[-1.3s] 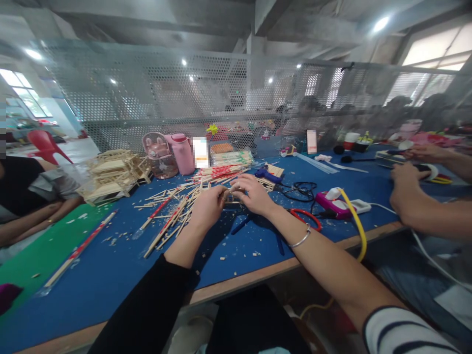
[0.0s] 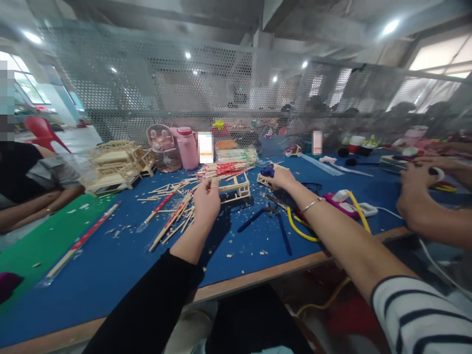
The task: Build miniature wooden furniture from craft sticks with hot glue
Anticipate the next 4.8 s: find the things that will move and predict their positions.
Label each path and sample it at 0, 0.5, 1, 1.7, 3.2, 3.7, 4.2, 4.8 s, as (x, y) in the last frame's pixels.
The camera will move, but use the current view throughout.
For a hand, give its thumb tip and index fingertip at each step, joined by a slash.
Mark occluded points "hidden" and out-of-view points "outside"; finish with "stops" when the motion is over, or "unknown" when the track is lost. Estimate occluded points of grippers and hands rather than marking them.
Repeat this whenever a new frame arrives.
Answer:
blue hot glue gun: (270, 173) (276, 167) (269, 181) (256, 186) (259, 186) (279, 172) (268, 174) hidden
left hand: (217, 177)/(220, 181) (216, 177)/(220, 181) (217, 178)/(221, 182) (218, 178)/(222, 182) (218, 178)/(222, 181) (223, 180)/(225, 184) (225, 184)/(226, 189) (229, 187)/(231, 194)
right hand: (266, 178)/(273, 174) (271, 172)/(274, 176) (272, 184)/(272, 192) (260, 189)/(263, 198) (262, 190)/(268, 200) (276, 176)/(278, 174) (264, 178)/(264, 172) (253, 179)/(255, 183)

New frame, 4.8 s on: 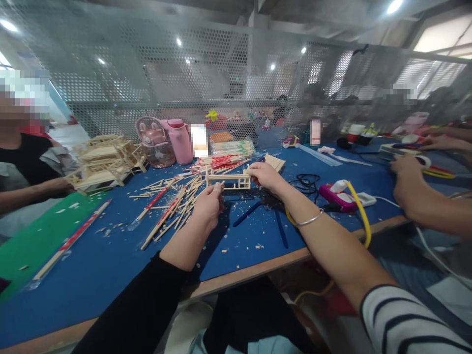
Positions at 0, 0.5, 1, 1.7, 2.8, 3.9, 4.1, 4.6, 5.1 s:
left hand: (223, 182)/(226, 189) (222, 180)/(224, 186) (223, 179)/(226, 184) (229, 177)/(234, 181) (231, 178)/(237, 181) (236, 178)/(236, 182) stops
right hand: (248, 173)/(250, 177) (239, 175)/(235, 170) (230, 177)/(231, 179) (245, 172)/(244, 175) (243, 177)/(241, 178) (244, 179)/(243, 181) (244, 179)/(242, 181) (252, 173)/(248, 163) (249, 172)/(246, 164)

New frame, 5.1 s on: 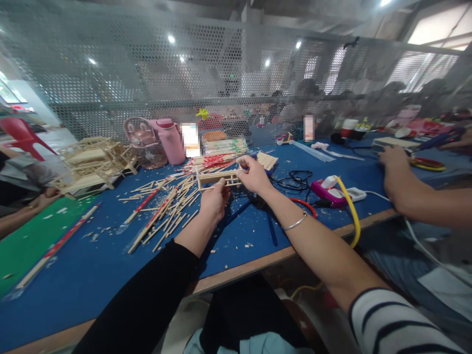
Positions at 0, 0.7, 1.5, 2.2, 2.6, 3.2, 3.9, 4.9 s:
left hand: (226, 178)/(224, 183) (223, 180)/(223, 182) (217, 183)/(219, 192) (223, 181)/(219, 179) (225, 180)/(219, 179) (226, 180)/(220, 178) (222, 184)/(220, 181) (221, 186)/(221, 183)
right hand: (239, 172)/(236, 163) (239, 172)/(235, 165) (235, 173)/(234, 171) (234, 173)/(232, 170) (233, 174)/(232, 170) (228, 179)/(228, 174) stops

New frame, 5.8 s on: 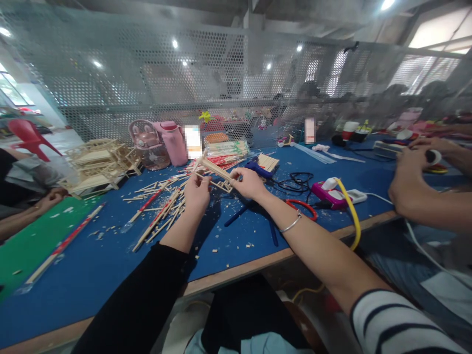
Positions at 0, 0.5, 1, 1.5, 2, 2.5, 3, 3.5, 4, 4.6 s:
left hand: (212, 178)/(210, 174) (210, 180)/(213, 175) (218, 193)/(218, 187) (217, 192)/(217, 182) (218, 195)/(215, 190) (220, 197)/(215, 183) (224, 198)/(221, 178) (228, 193)/(222, 177) stops
right hand: (232, 182)/(230, 180) (231, 193)/(232, 191) (233, 188)/(230, 188) (232, 188)/(230, 188) (232, 189)/(231, 189) (233, 190)/(232, 190) (233, 192)/(232, 189) (235, 194)/(236, 189) (228, 190)/(225, 187) (228, 188)/(228, 187)

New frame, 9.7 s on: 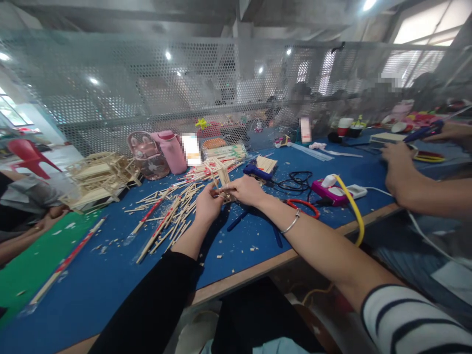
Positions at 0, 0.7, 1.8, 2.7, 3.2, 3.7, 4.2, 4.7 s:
left hand: (227, 194)/(221, 181) (229, 195)/(224, 181) (179, 182)/(163, 177) (225, 203)/(224, 204) (202, 186)/(204, 182) (208, 189)/(210, 185) (191, 179)/(187, 170) (220, 198)/(203, 172)
right hand: (229, 191)/(221, 187) (233, 186)/(224, 184) (251, 164)/(251, 152) (230, 171)/(224, 164) (236, 180)/(238, 175) (241, 187)/(245, 183) (246, 176)/(245, 167) (228, 187)/(221, 183)

